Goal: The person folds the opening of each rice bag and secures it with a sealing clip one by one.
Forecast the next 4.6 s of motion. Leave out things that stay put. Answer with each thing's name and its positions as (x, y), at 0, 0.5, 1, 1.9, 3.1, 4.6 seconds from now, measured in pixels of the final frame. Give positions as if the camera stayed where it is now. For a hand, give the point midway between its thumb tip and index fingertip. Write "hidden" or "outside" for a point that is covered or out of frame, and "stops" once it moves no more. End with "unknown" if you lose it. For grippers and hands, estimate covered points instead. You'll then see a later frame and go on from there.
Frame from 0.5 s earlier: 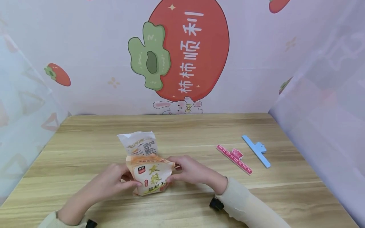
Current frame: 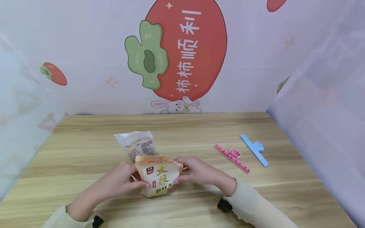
orange and white rice bag: (159, 177) (171, 175) (182, 175) stops
left hand: (150, 182) (162, 181) (172, 181) (178, 158) (184, 154) (183, 153)
right hand: (171, 175) (180, 175) (191, 175) (191, 158) (186, 153) (189, 156)

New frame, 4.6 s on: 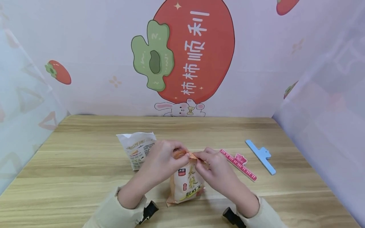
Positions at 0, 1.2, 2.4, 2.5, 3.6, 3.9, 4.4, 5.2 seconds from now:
right hand: (194, 160) (199, 164) (191, 163) (191, 163) (196, 167) (197, 167) (200, 171) (198, 170)

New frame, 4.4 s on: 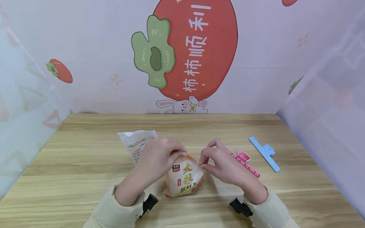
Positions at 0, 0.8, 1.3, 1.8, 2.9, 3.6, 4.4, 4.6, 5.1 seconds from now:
right hand: (202, 169) (200, 168) (211, 157) (232, 146) (246, 151) (243, 157) (241, 155) (240, 156) (238, 154)

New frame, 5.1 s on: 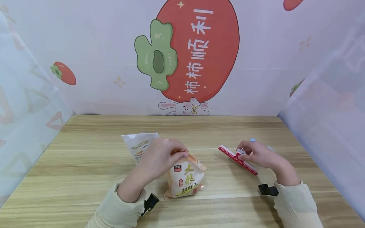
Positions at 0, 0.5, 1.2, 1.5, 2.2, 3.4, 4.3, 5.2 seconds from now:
pink sealing clip: (238, 159) (233, 156) (220, 158) (217, 162) (212, 167) (207, 166) (205, 165) (203, 165)
right hand: (239, 156) (235, 154) (223, 157) (220, 160) (216, 164) (211, 164) (209, 163) (208, 164)

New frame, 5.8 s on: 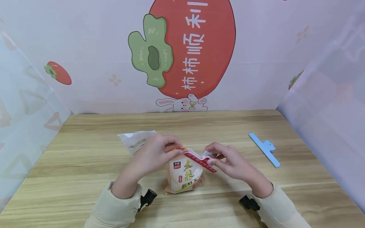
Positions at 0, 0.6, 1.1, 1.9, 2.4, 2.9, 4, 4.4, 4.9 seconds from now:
orange and white rice bag: (185, 173) (185, 172) (186, 172) (185, 171) (185, 171) (185, 171) (187, 169) (188, 165) (188, 163)
pink sealing clip: (201, 161) (200, 160) (200, 160) (198, 159) (194, 156) (192, 155) (194, 154) (195, 151) (195, 149)
left hand: (183, 154) (183, 153) (182, 151) (181, 160) (181, 160) (179, 160) (188, 157) (180, 161) (173, 168)
right hand: (206, 158) (205, 157) (204, 156) (202, 154) (198, 151) (197, 150) (203, 165) (201, 167) (198, 168)

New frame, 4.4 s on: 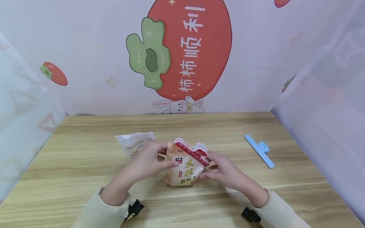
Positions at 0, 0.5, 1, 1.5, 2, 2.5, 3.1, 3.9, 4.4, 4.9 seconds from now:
orange and white rice bag: (185, 167) (185, 165) (185, 165) (190, 161) (197, 157) (201, 151) (204, 141) (205, 134) (204, 130) (205, 130)
pink sealing clip: (192, 153) (192, 151) (192, 151) (198, 148) (204, 143) (210, 138) (212, 129) (212, 122) stops
left hand: (177, 162) (170, 169) (172, 171) (178, 168) (184, 163) (190, 156) (193, 145) (194, 137) (194, 135) (195, 134)
right hand: (198, 169) (195, 169) (195, 169) (200, 166) (206, 161) (212, 156) (215, 146) (215, 137) (214, 134) (215, 134)

